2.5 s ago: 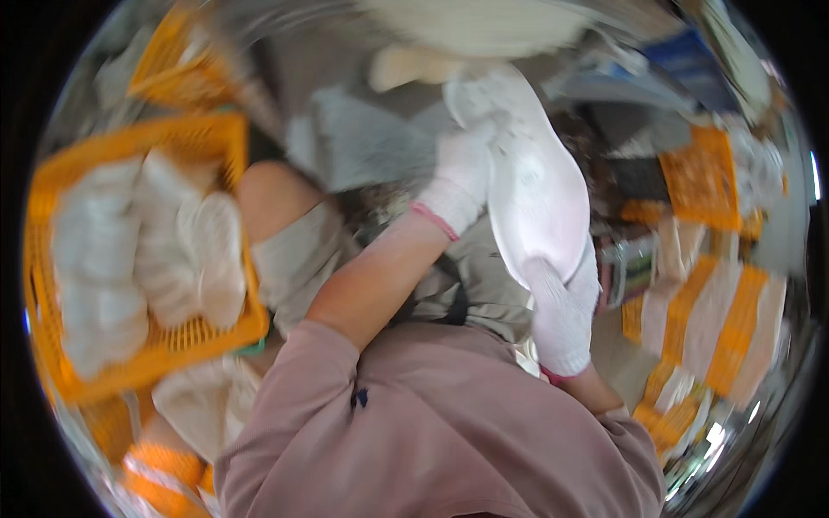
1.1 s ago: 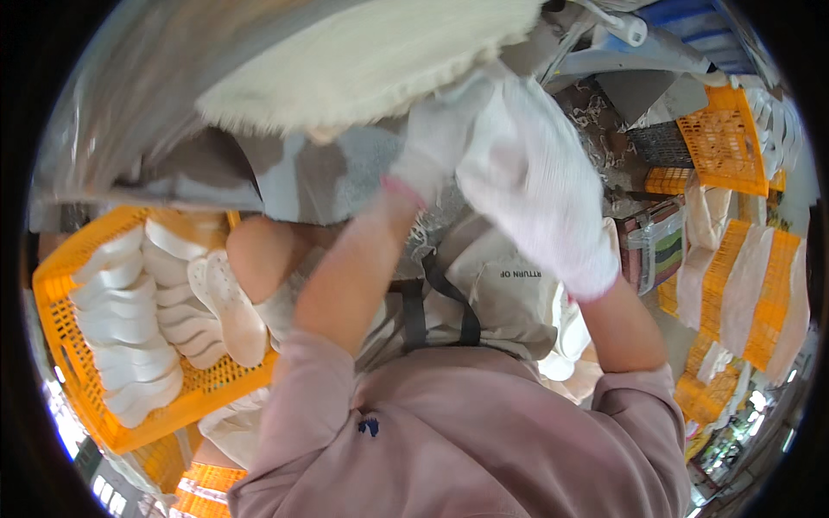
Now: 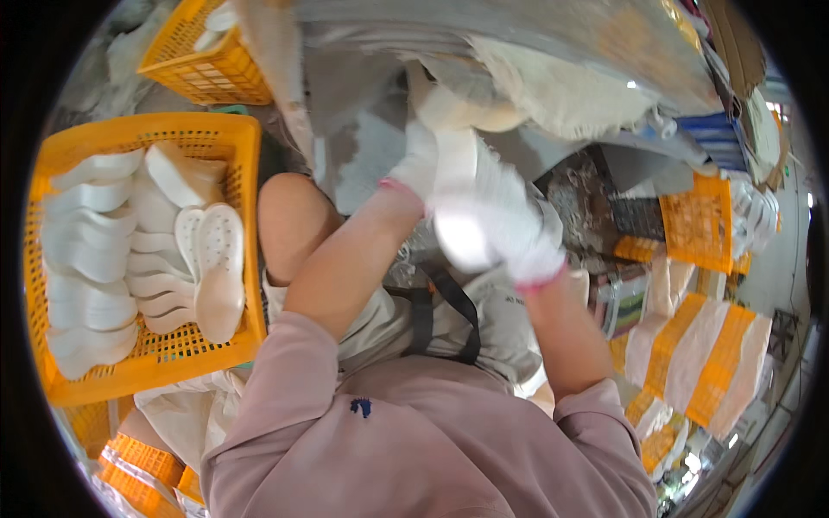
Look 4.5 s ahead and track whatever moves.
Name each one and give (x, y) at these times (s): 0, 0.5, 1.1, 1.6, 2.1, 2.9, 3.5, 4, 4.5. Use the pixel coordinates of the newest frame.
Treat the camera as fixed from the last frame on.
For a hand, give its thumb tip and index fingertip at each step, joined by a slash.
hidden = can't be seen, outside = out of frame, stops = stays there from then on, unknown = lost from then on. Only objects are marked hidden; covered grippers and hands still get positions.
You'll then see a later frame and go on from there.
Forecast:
white shoe sole: (456, 188) (452, 156) (466, 180) (489, 226) (488, 207) (577, 300) hidden hidden hidden
white shoe sole: (219, 272) (219, 272) (219, 272) (219, 272) (219, 272) (219, 272) (144, 281) (558, 168) (468, 195)
left hand: (464, 98)/(469, 92) (444, 105)/(461, 113) (415, 123)/(458, 121) (431, 128)/(463, 127) (467, 126)/(473, 119) (365, 190)/(353, 176) (144, 283)/(141, 259) (514, 114)/(524, 114) (476, 172)/(477, 157)
right hand: (434, 232)/(434, 192) (436, 192)/(467, 167) (455, 241)/(470, 206) (514, 287)/(511, 272) (524, 271)/(516, 237) (558, 351)/(569, 346) (498, 263)/(508, 219) (573, 227)/(577, 204) (529, 124)/(531, 121)

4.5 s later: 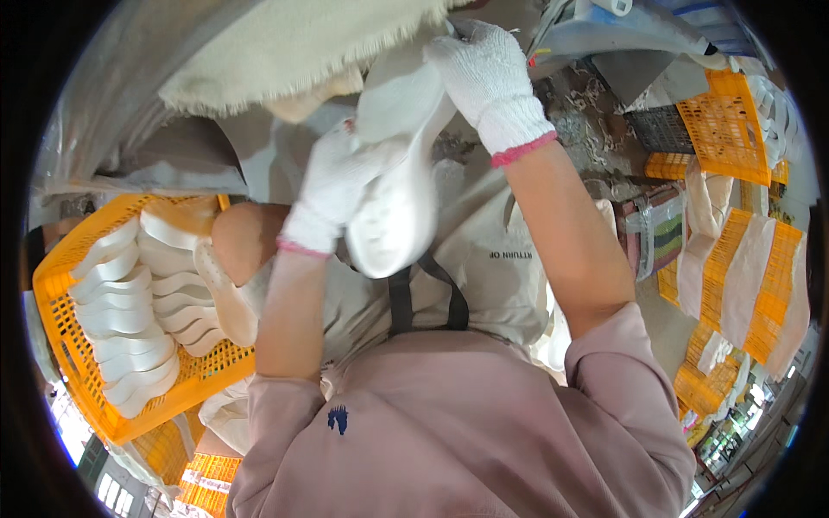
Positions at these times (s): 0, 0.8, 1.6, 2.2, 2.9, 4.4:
white shoe sole: (399, 162) (435, 145) (376, 124) (370, 113) (396, 176) (419, 178)
left hand: (395, 136)/(399, 117) (437, 116)/(423, 112) (344, 90)/(378, 81) (357, 94)/(392, 87) (390, 99)/(409, 96) (335, 101)/(371, 85)
right hand: (438, 60)/(449, 54) (444, 58)/(453, 39) (351, 148)/(361, 121) (351, 130)/(353, 108) (361, 248)/(381, 184) (425, 246)/(440, 220)

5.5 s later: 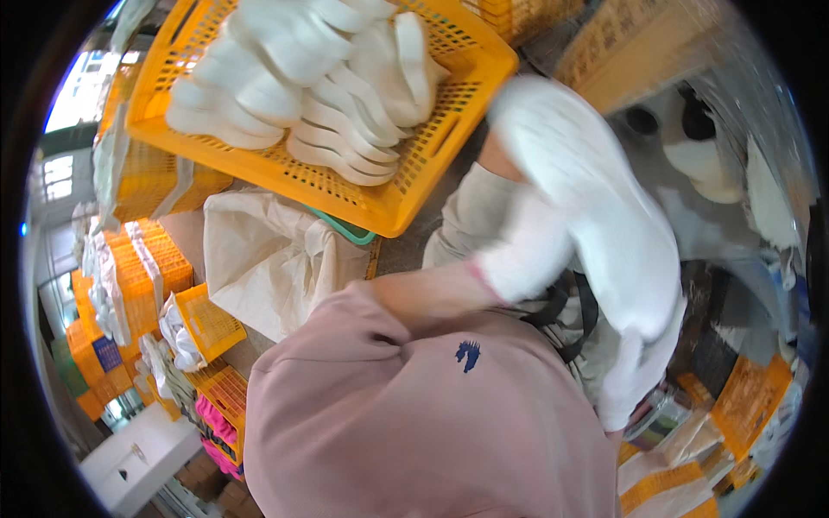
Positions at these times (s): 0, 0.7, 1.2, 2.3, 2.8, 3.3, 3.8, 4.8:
white shoe sole: (593, 207) (641, 185) (714, 205) (648, 208) (649, 179) (701, 210) (701, 182) (654, 214)
left hand: (578, 176)/(577, 156) (634, 172)/(610, 149) (705, 178)/(700, 179) (650, 146)/(664, 168) (636, 143)/(637, 151) (690, 219)/(688, 186) (697, 191)/(692, 170) (660, 183)/(661, 176)
right hand: (644, 339)/(662, 316) (710, 209)/(716, 208) (728, 239)/(745, 243) (648, 221)/(665, 204) (659, 175)/(659, 176) (712, 221)/(714, 218) (723, 192)/(711, 190) (657, 235)/(675, 234)

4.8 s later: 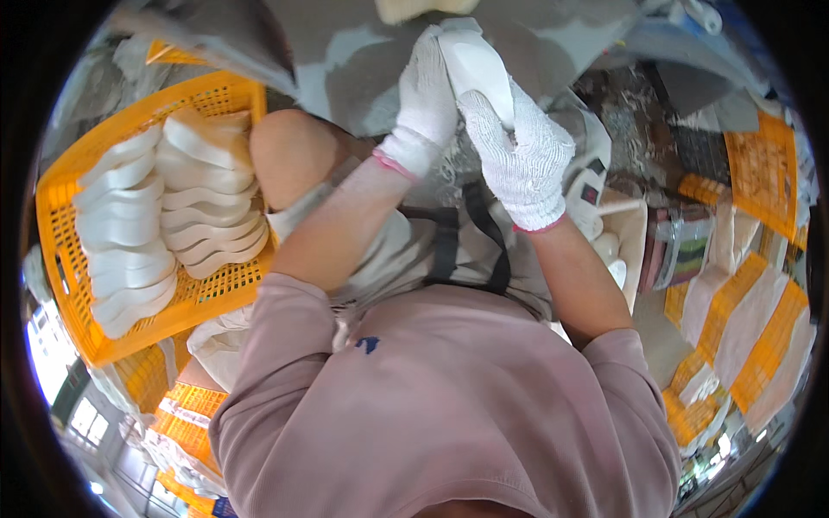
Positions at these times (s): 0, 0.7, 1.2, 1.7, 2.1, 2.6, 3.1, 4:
white shoe sole: (474, 75) (483, 122) (461, 123) (447, 51) (472, 57) (495, 104) hidden hidden
white shoe sole: (201, 140) (201, 140) (201, 140) (201, 140) (201, 140) (201, 140) (192, 139) (586, 72)
left hand: (441, 43)/(449, 33) (428, 14)/(466, 26) (453, 27)/(484, 30) (423, 17)/(439, 7) (406, 3)/outside (410, 25)/(444, 20) (198, 129)/(184, 140) (544, 33)/(549, 23)
right hand: (461, 105)/(485, 82) (424, 78)/(422, 56) (427, 187)/(457, 110) (395, 63)/(448, 32) (454, 132)/(468, 114) (543, 164)/(546, 136) (600, 261)/(607, 241) (583, 133)/(596, 111)

